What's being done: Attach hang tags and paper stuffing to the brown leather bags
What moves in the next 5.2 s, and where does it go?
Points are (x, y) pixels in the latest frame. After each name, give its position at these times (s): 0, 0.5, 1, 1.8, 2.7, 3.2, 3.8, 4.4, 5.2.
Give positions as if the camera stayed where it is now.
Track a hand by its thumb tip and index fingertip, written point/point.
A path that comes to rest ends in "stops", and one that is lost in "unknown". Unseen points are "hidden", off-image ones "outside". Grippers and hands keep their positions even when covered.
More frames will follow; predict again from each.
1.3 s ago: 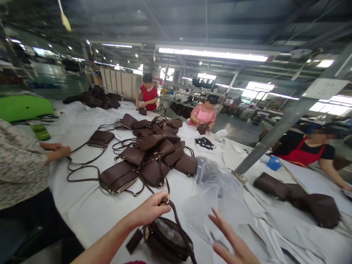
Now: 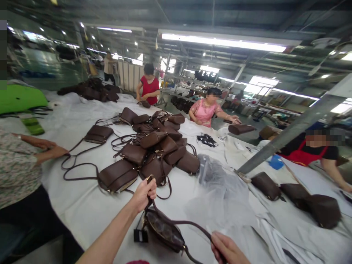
brown leather bag with strap: (164, 230) (162, 235) (166, 234) (171, 230) (176, 227) (178, 236) (178, 237) (181, 238) (174, 242)
white paper strip: hidden hidden hidden hidden outside outside (226, 261) (215, 244) (200, 237)
left hand: (157, 178)/(154, 184) (173, 208)/(171, 205) (171, 190)/(171, 195) (181, 198)/(178, 197) (176, 223)/(175, 213) (181, 218)/(173, 219) (179, 215)/(171, 218) (181, 221)/(175, 224) (182, 236)/(184, 224)

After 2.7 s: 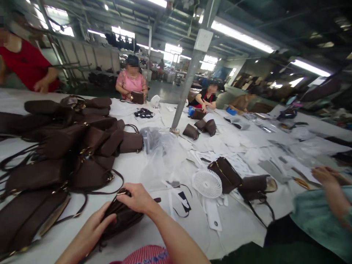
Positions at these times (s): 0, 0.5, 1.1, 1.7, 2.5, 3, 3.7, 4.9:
brown leather bag with strap: (120, 218) (125, 222) (127, 222) (129, 220) (123, 231) (124, 231) (124, 233) (121, 233)
white paper strip: (171, 204) (172, 210) (172, 198) (157, 199) (140, 207) (140, 206) (139, 239) (128, 226)
left hand: (118, 215)/(117, 206) (123, 206)/(118, 213) (120, 205)/(117, 212) (125, 208)/(121, 215) (129, 219)/(130, 207) (125, 211)/(128, 215) (127, 220)/(122, 217) (126, 213)/(122, 223)
right hand: (116, 197)/(116, 196) (173, 204)/(172, 203) (171, 192)/(170, 194) (157, 192)/(158, 194) (130, 216)/(131, 205) (137, 208)/(139, 206) (137, 224)/(134, 226) (128, 213)/(132, 218)

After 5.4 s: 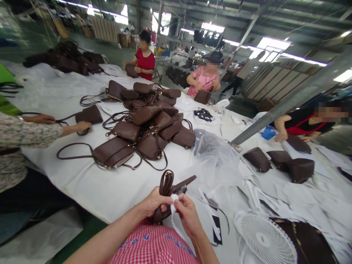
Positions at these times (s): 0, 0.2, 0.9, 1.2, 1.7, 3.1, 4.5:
white paper strip: (174, 210) (174, 210) (173, 198) (174, 194) (178, 206) (169, 213) (171, 186)
left hand: (174, 201)/(171, 199) (174, 201)/(170, 202) (174, 189)/(166, 199) (174, 191)/(168, 198) (173, 192)/(168, 197) (169, 197)/(175, 195) (171, 193)/(175, 195)
right hand: (174, 200)/(177, 204) (175, 200)/(177, 204) (179, 197)/(177, 196) (174, 199)/(172, 197) (204, 200)/(206, 197) (173, 190)/(169, 188) (176, 195)/(172, 196)

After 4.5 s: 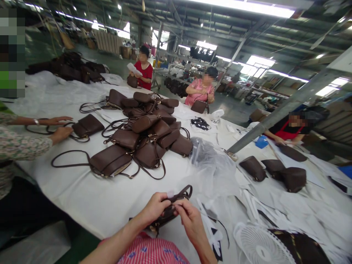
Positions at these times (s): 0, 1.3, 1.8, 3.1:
brown leather bag with strap: (165, 214) (165, 213) (164, 212) (172, 204)
white paper strip: (171, 197) (176, 204) (174, 207) (174, 175)
left hand: (171, 204)/(174, 206) (169, 210)/(174, 207) (169, 207)/(172, 210) (163, 193)/(166, 192)
right hand: (176, 206)/(172, 207) (176, 202)/(176, 201) (178, 195)/(175, 199) (171, 190)/(174, 192)

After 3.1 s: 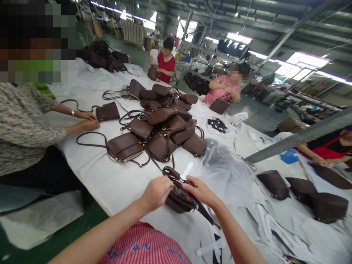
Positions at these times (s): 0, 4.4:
left hand: (172, 186)/(175, 186) (179, 203)/(174, 199)
right hand: (182, 185)/(183, 187) (182, 197)/(180, 196)

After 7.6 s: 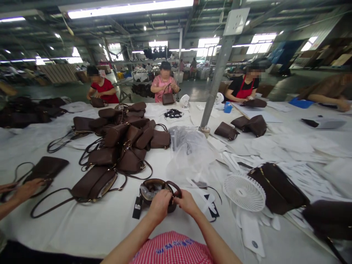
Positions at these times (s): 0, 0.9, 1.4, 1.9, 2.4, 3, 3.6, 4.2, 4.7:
brown leather bag with strap: (158, 196) (154, 196) (155, 199) (157, 199) (161, 203) (161, 206) (165, 207) (166, 206) (165, 203)
left hand: (168, 200)/(173, 199) (169, 200)/(167, 201) (166, 196)/(165, 199) (154, 188)/(156, 191) (147, 190)/(150, 195) (157, 203)/(158, 193) (161, 204)/(162, 198) (160, 203)/(159, 196) (157, 204)/(163, 192)
right hand: (175, 199)/(173, 199) (170, 203)/(168, 200) (161, 201)/(163, 196) (163, 200)/(167, 202) (174, 201)/(177, 204) (166, 196)/(168, 197) (161, 197)/(163, 205) (163, 198)/(162, 204) (165, 197)/(163, 203)

